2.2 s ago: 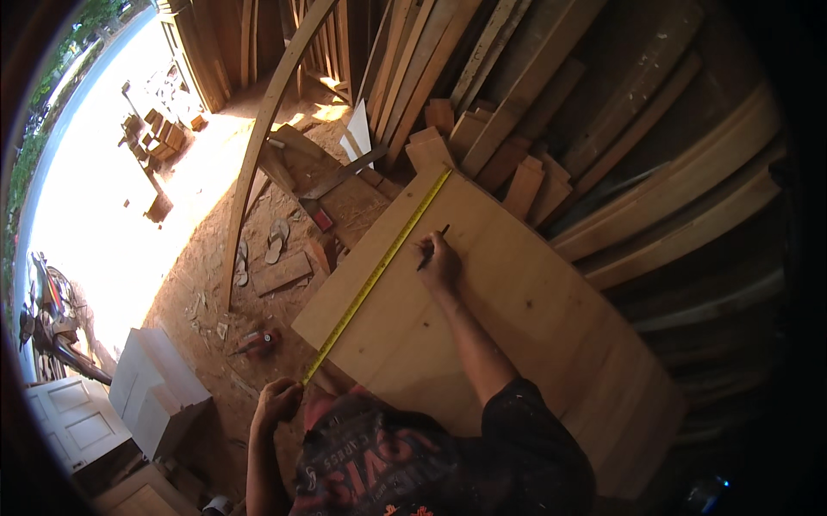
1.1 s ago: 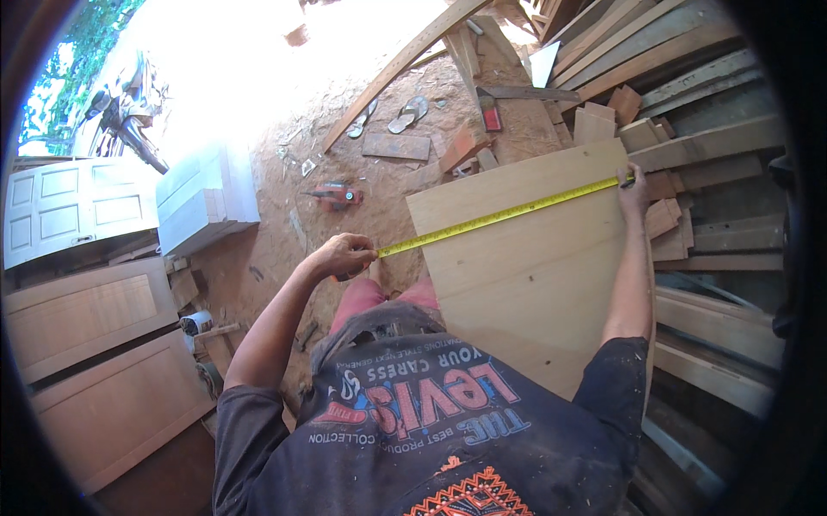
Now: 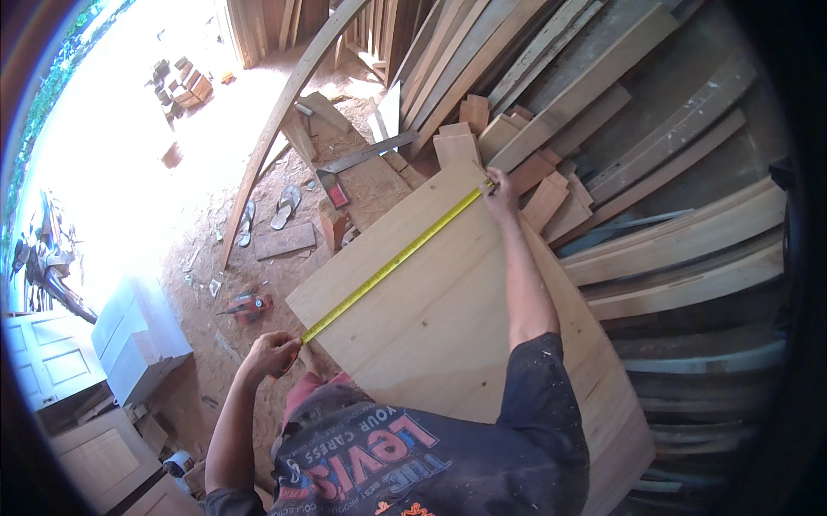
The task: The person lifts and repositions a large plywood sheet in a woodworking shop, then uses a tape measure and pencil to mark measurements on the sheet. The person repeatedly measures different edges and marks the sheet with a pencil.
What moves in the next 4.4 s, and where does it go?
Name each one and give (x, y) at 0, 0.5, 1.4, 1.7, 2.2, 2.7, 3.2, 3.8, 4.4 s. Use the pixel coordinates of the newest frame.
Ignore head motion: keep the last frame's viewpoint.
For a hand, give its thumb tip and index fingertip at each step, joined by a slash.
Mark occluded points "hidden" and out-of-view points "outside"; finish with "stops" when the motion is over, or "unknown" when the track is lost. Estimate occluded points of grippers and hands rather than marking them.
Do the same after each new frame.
tape measure with yellow blade: (390, 266) (376, 281) (378, 278) (375, 280) (358, 295) stops
black pencil: (492, 187) (412, 259) (390, 244) (393, 249) (374, 261) stops
right hand: (485, 179)/(492, 167) (391, 261)/(382, 261) (383, 244)/(370, 232) (371, 259)/(368, 260) (360, 274)/(363, 275) stops

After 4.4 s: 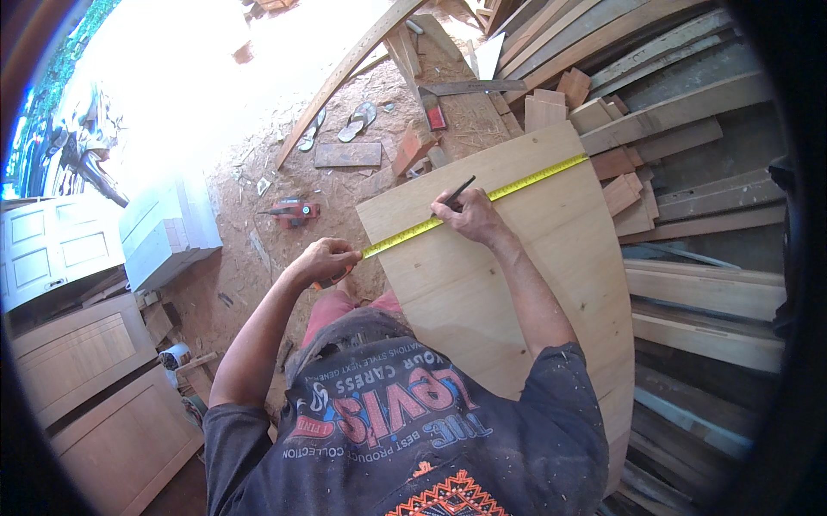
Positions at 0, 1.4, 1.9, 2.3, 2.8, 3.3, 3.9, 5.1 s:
tape measure with yellow blade: (430, 224) (432, 223) (433, 223) (433, 222) (447, 217) (507, 244) (496, 326) (537, 433)
black pencil: (455, 193) (454, 192) (458, 192) (455, 193) (485, 207) (519, 431) (510, 436) (551, 449)
left hand: (358, 257)/(351, 266) (357, 254)/(350, 265) (360, 259)/(352, 269) (361, 258)/(353, 268) (359, 267)/(352, 273) (392, 301)/(385, 305) (396, 382)/(391, 386) (451, 465)/(443, 463)
right hand: (436, 207)/(440, 208) (437, 205)/(441, 207) (439, 202)/(442, 206) (437, 204)/(441, 206) (461, 196)/(454, 197) (525, 428)/(537, 429) (509, 431)/(521, 428) (549, 445)/(559, 443)

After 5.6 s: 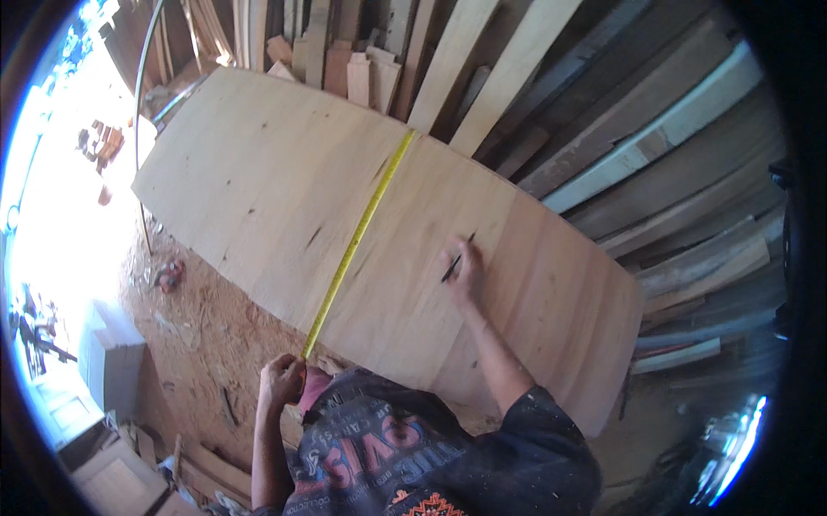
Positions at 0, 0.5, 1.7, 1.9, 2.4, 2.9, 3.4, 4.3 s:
tape measure with yellow blade: (351, 249) (365, 259) (374, 253) (372, 255) (370, 262) (361, 276) (356, 288) (356, 290)
black pencil: (457, 258) (445, 142) (443, 150) (443, 149) (445, 146) (363, 234) (355, 254) (355, 255)
left hand: (299, 361)/(299, 370) (311, 360)/(312, 371) (314, 359)/(314, 371) stops
right hand: (443, 253)/(455, 239) (430, 143)/(438, 129) (432, 142)/(433, 138) (433, 142)/(435, 138) (438, 136)/(440, 129) (346, 247)/(342, 250) (346, 273)/(352, 273) (347, 276)/(352, 276)

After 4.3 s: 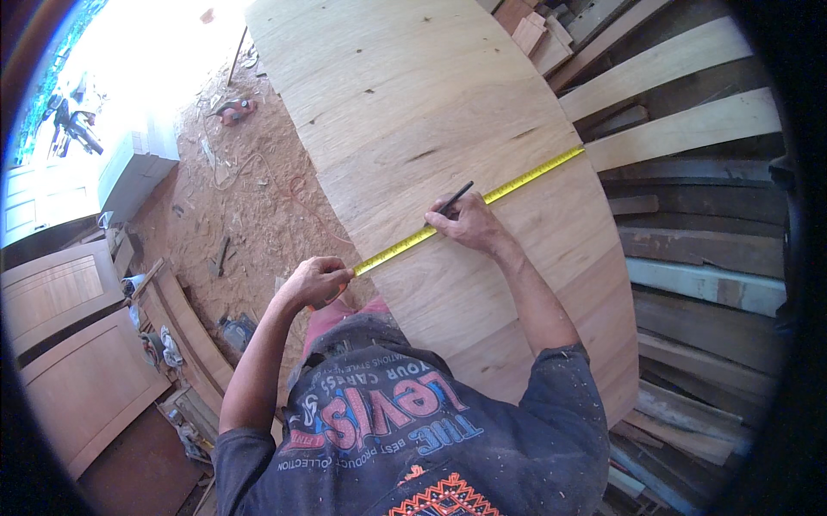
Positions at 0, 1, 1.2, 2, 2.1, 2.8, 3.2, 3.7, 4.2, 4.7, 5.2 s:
tape measure with yellow blade: (428, 233) (428, 233) (427, 232) (446, 241) (460, 264) (494, 353) (526, 364) (579, 391) (572, 389) stops
black pencil: (451, 201) (451, 202) (451, 202) (488, 218) (508, 259) (402, 411) (407, 424) (411, 484) (458, 494) (501, 498) (577, 459)
left hand: (350, 273)/(343, 286) (349, 274)/(343, 285) (349, 273)/(343, 284) (357, 283)/(351, 288) (366, 290)/(358, 294) (368, 331)/(362, 332) (402, 359)/(395, 359) (506, 399)/(499, 398) (498, 405)/(492, 403) (493, 413)/(486, 413) (483, 438)/(476, 439)
right hand: (431, 216)/(434, 218) (429, 218)/(432, 216) (430, 217)/(432, 216) (460, 216)/(455, 222) (487, 246)/(479, 249) (421, 407)/(412, 401) (415, 425)/(418, 415) (422, 486)/(422, 483) (423, 466)/(422, 462) (509, 492)/(509, 489) (581, 450)/(582, 445)

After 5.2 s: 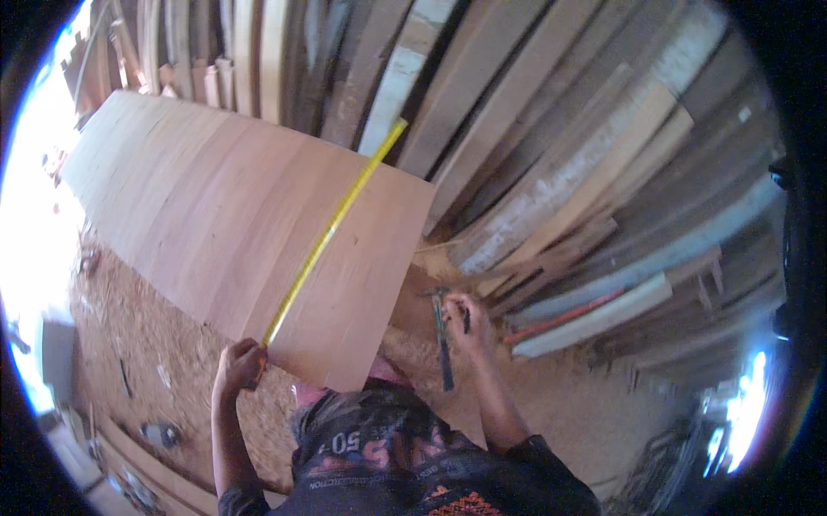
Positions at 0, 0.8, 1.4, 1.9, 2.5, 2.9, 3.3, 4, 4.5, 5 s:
tape measure with yellow blade: (320, 245) (375, 290) (375, 298) (376, 294) (372, 302) (373, 296) (373, 295) (357, 335) stops
black pencil: (465, 319) (426, 195) (431, 192) (432, 193) (430, 193) (431, 193) (447, 186) (354, 296) stops
left hand: (260, 350)/(263, 359) (324, 404)/(327, 415) (332, 400)/(334, 413) (330, 406)/(334, 416) (331, 402)/(332, 406) (328, 401)/(330, 412) (327, 402)/(329, 412) (331, 398)/(332, 407) stops
right hand: (450, 303)/(449, 299) (411, 189)/(416, 171) (411, 192)/(414, 172) (412, 192)/(415, 174) (412, 189)/(415, 176) (413, 188)/(415, 175) (437, 177)/(432, 169) (343, 321)/(345, 322) (338, 324)/(341, 323) (346, 322)/(351, 321)

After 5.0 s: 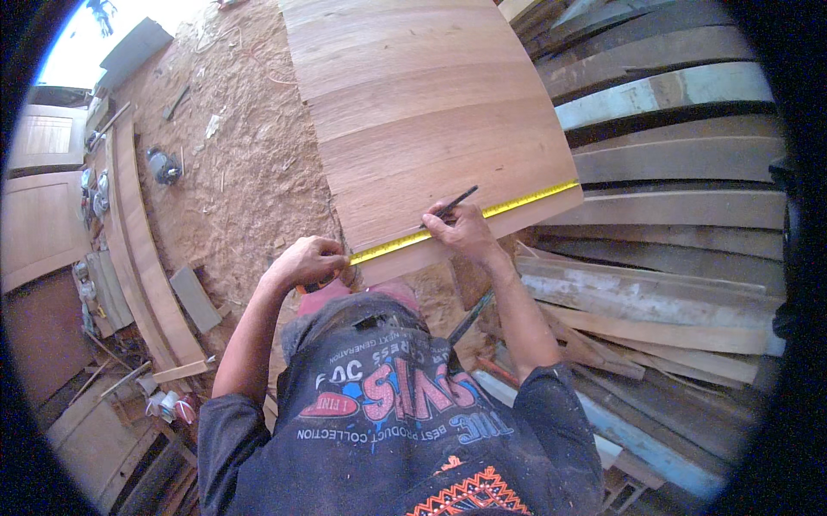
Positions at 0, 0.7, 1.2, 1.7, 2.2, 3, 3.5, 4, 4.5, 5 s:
tape measure with yellow blade: (423, 236) (420, 237) (421, 237) (421, 236) (422, 238) (440, 232) (337, 104) (307, 78) (245, 116) (310, 22)
black pencil: (451, 205) (448, 207) (447, 207) (447, 208) (447, 208) (483, 216) (387, 265) (310, 260) (341, 300) (385, 223)
left hand: (344, 264)/(336, 272) (340, 263)/(332, 273) (343, 262)/(333, 273) (342, 261)/(331, 273) (341, 261)/(331, 271) (346, 268)/(336, 275) (360, 220)/(366, 225) (306, 210)/(315, 215) (217, 69)/(230, 70) (335, 91)/(349, 108)
right hand: (427, 218)/(429, 222) (425, 221)/(427, 222) (424, 222)/(427, 220) (422, 221)/(426, 221) (424, 221)/(426, 220) (457, 206)/(450, 208) (353, 259)/(385, 220) (289, 243)/(326, 221) (334, 278)/(337, 258) (374, 210)/(377, 205)

